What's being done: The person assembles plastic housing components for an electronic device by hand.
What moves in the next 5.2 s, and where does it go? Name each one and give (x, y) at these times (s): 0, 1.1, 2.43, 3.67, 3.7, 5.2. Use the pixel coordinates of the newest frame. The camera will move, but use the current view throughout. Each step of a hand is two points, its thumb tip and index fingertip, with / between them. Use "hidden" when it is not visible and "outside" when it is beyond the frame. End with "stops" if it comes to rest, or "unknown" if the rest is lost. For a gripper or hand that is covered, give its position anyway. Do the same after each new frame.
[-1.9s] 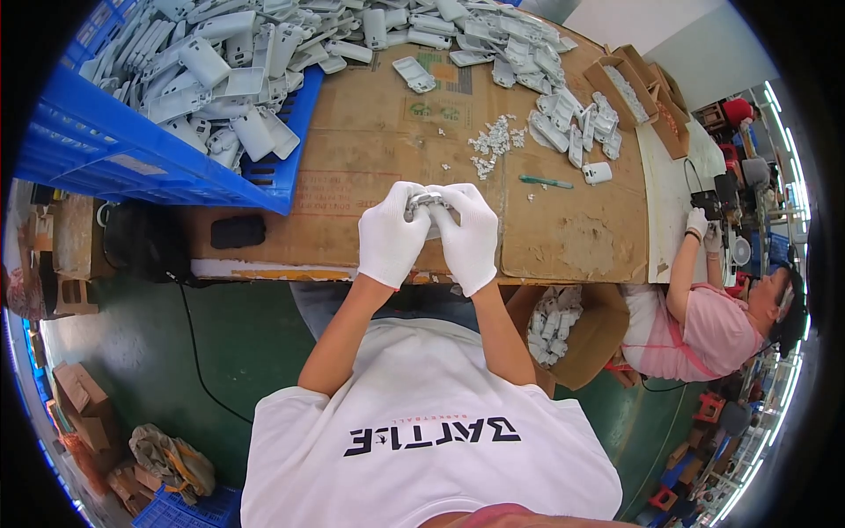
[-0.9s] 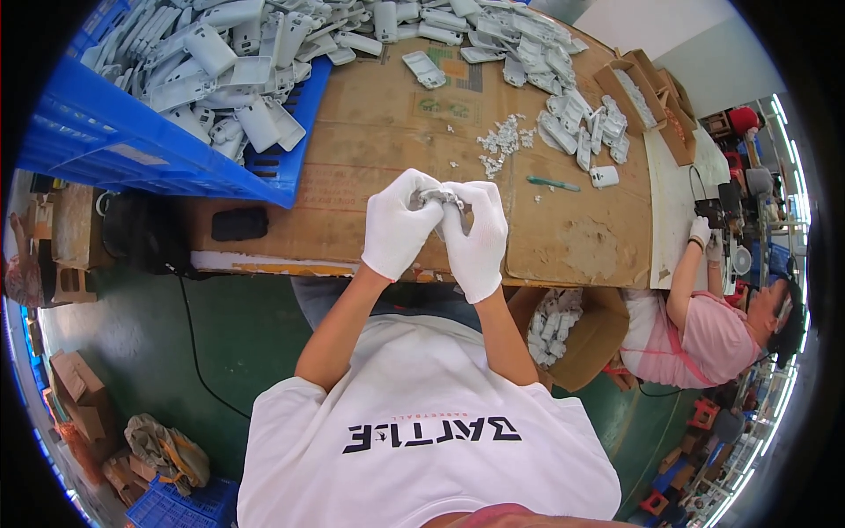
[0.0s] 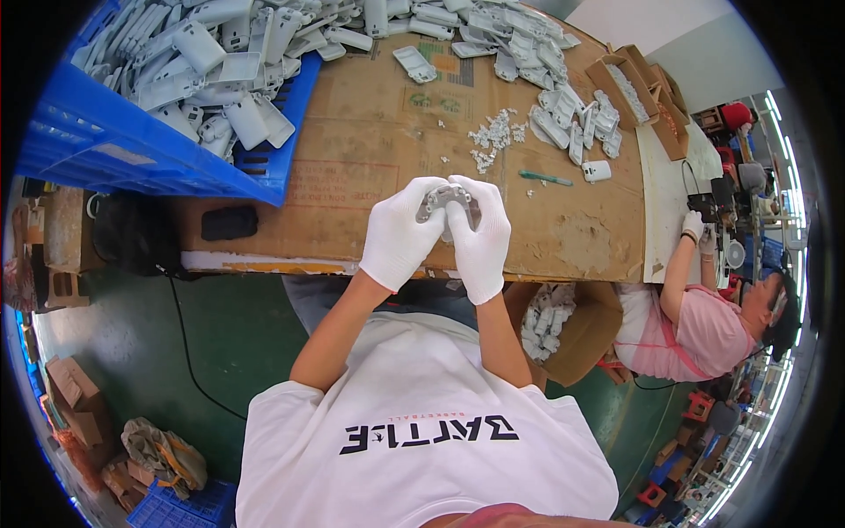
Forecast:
white plastic housing: (446, 206) (464, 212) hidden hidden hidden hidden
white plastic housing: (415, 65) (415, 65) (377, 100) (434, 190) (434, 191) (437, 206)
left hand: (441, 212)/(443, 188) (451, 211)/(458, 187) (386, 101)/(373, 95) (421, 171)/(423, 173) (421, 171)/(423, 173) (431, 190)/(432, 181)
right hand: (453, 207)/(456, 183) (466, 211)/(462, 182) (486, 185)/(488, 175) (437, 185)/(438, 178) (436, 185)/(438, 178) (438, 199)/(430, 182)

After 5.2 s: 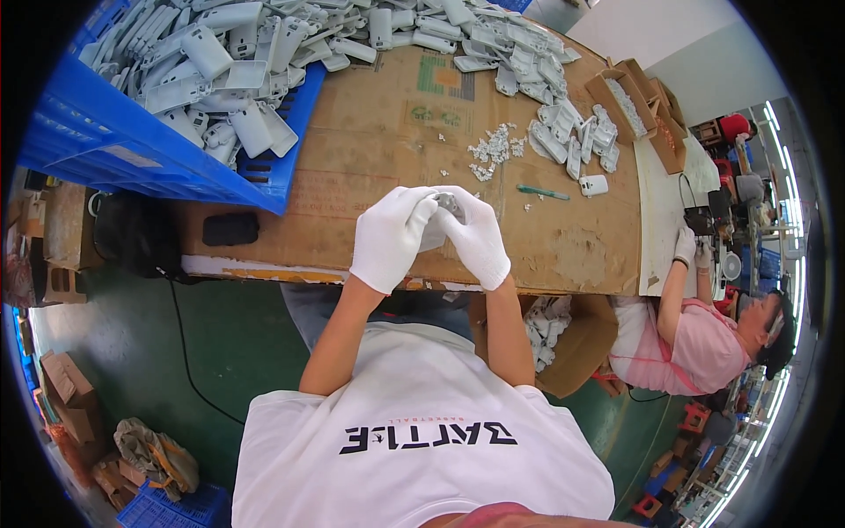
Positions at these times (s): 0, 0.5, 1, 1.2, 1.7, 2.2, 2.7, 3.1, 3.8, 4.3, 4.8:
white plastic housing: (437, 219) (434, 227) (429, 224) (436, 226) (441, 225) (438, 230) (443, 237) (442, 242) (448, 243) (453, 242) (636, 217)
left hand: (431, 204)/(432, 194) (429, 208)/(430, 206) (428, 222)/(432, 192) (425, 234)/(433, 198) (420, 236)/(436, 212) (418, 251)/(437, 223) (424, 254)/(443, 228) (431, 259)/(449, 236) (427, 254)/(442, 236) (435, 251)/(449, 236) (369, 181)/(373, 161)
right hand: (438, 212)/(430, 195) (434, 219)/(429, 205) (438, 212)/(433, 199) (437, 217)/(434, 209) (450, 213)/(453, 199) (451, 235)/(442, 205) (452, 244)/(449, 206) (454, 246)/(454, 203) (457, 239)/(449, 214) (460, 237)/(451, 221) (634, 214)/(637, 217)

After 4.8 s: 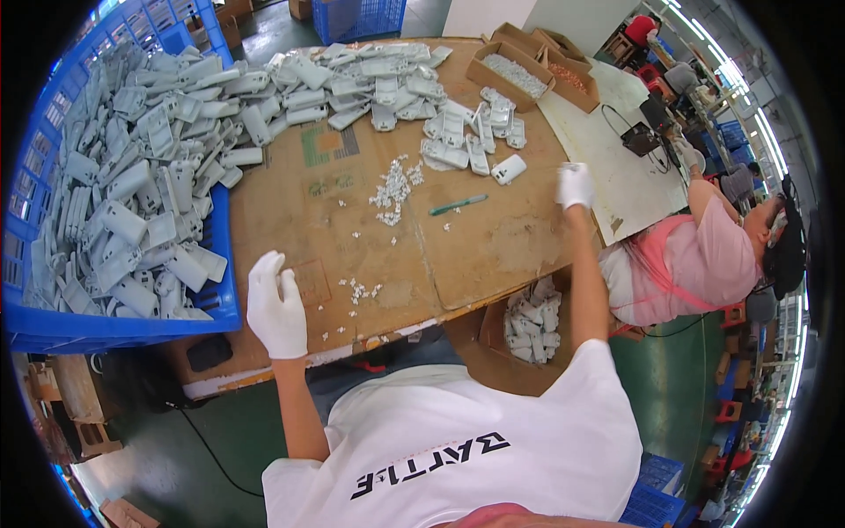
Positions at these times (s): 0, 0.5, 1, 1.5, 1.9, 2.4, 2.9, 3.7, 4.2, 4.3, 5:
white plastic housing: (508, 169) (509, 179) (391, 277) (358, 303) (357, 285) (357, 289) (363, 295) (356, 296) (352, 295) (348, 293) (353, 299)
left hand: (291, 273)/(285, 256) (335, 297)/(334, 284) (390, 295)/(369, 263) (361, 297)/(337, 263) (367, 285)/(348, 261) (370, 288)/(352, 264) (366, 295)/(360, 266) (365, 294)/(362, 279) (361, 288)/(359, 275) (360, 286)/(357, 273) (370, 291)/(368, 275)
right hand: (567, 170)/(572, 171) (523, 185)/(507, 167) (416, 269)/(413, 269) (404, 244)/(397, 241) (378, 273)/(375, 267) (368, 277)/(376, 272) (373, 281)/(367, 269) (373, 293)/(359, 269) (378, 293)/(358, 266) (379, 296)/(357, 265) (384, 297)/(369, 264)

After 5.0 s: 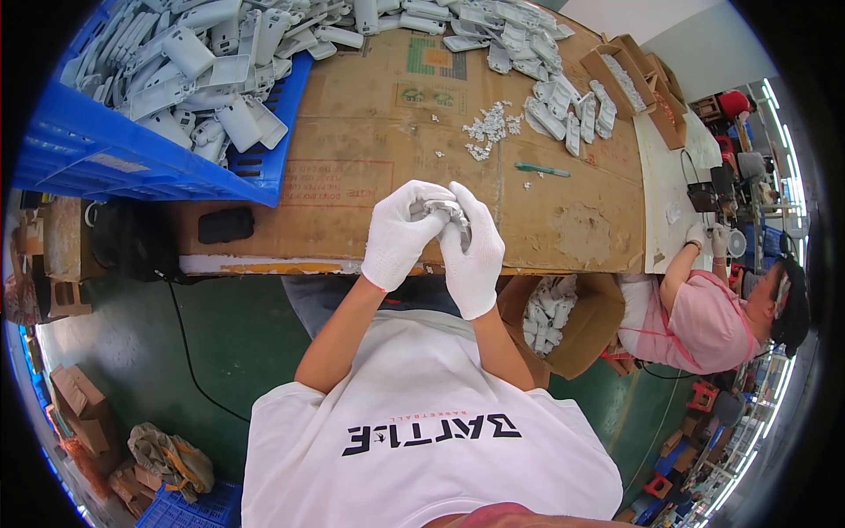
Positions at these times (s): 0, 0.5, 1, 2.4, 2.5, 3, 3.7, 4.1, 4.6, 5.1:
white plastic housing: (442, 214) (455, 211) (465, 222) (476, 234) (475, 234) (458, 211) (572, 228) (602, 201) (660, 212) (661, 224)
large blue plastic crate of housings: (158, 95) (158, 95) (158, 95) (158, 95) (158, 95) (158, 95) (221, 5) (221, 14) (225, 0) outside
left hand: (444, 216)/(447, 199) (452, 213)/(456, 199) (457, 228)/(466, 197) (447, 240)/(460, 206) (447, 240)/(460, 207) (438, 213)/(435, 179) (304, 140)/(291, 113) (281, 136)/(286, 113) (303, 136)/(313, 112) (349, 150)/(356, 140)
right hand: (453, 228)/(456, 187) (462, 225)/(467, 188) (473, 221)/(476, 187) (451, 232)/(442, 208) (450, 233)/(441, 209) (436, 244)/(454, 211) (551, 237)/(569, 230) (579, 216)/(598, 204) (640, 196)/(653, 201) (637, 205)/(640, 211)

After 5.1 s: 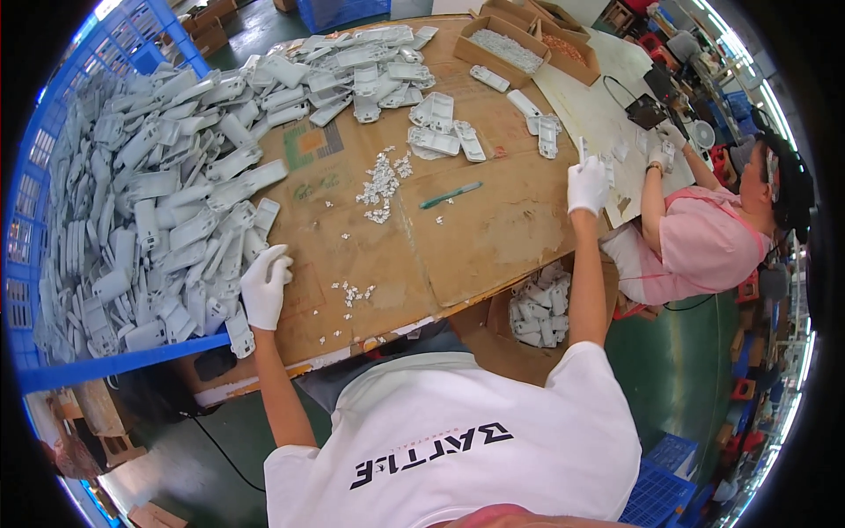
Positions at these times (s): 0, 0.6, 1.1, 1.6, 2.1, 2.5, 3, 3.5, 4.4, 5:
white plastic housing: (582, 153) (407, 247) (339, 258) (332, 288) (365, 292) (365, 303) (348, 316) (339, 317) (333, 302) (319, 283)
large blue plastic crate of housings: (106, 211) (89, 266) stops
left hand: (279, 262)/(282, 249) (329, 263)/(350, 265) (337, 265)/(341, 251) (327, 297)/(319, 254) (364, 300)/(350, 258) (368, 308)/(345, 273) (356, 321)/(336, 289) (345, 318)/(331, 298) (336, 303)/(339, 298) (323, 285)/(315, 268)
right hand: (578, 165)/(585, 169) (432, 250)/(428, 244) (451, 215)/(452, 201) (452, 216)/(444, 211) (448, 213)/(449, 210) (398, 216)/(395, 212) (407, 215)/(397, 206) (353, 237)/(351, 230) (368, 280)/(364, 281) (325, 270)/(320, 264)

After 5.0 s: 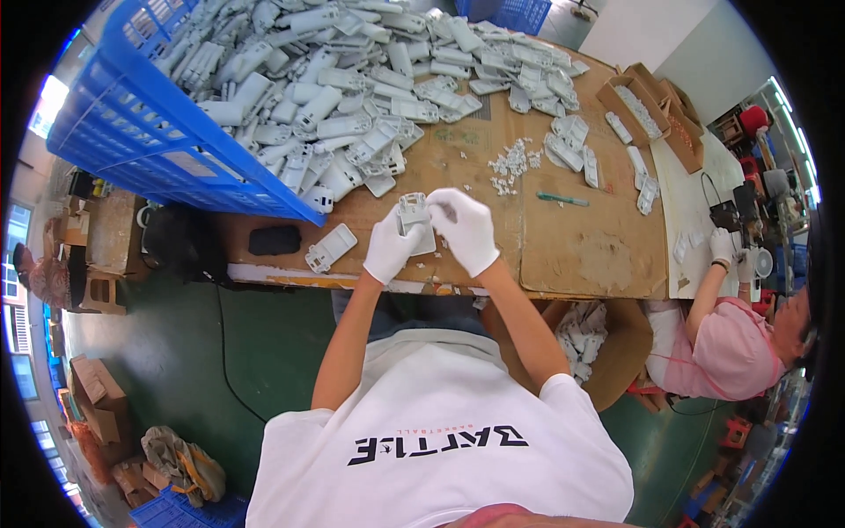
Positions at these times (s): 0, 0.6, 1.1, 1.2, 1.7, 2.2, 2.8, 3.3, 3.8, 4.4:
white plastic housing: (416, 222) (415, 223) (493, 255) (502, 263) (498, 282) (491, 272) (473, 281) (480, 285) (489, 281) (550, 252)
left hand: (420, 225)/(417, 208) (421, 225)/(411, 227) (491, 259)/(492, 249) (498, 266)/(503, 253) (496, 278)/(498, 268) (485, 269)/(483, 266) (472, 278)/(472, 265) (472, 287)/(483, 261) (482, 283)/(494, 259) (518, 245)/(518, 218)
right hand: (434, 210)/(433, 202) (421, 216)/(422, 213) (499, 247)/(494, 231) (507, 260)/(506, 239) (502, 278)/(504, 260) (496, 271)/(497, 258) (483, 286)/(485, 262) (482, 284)/(481, 264) (496, 279)/(489, 264) (554, 265)/(575, 240)

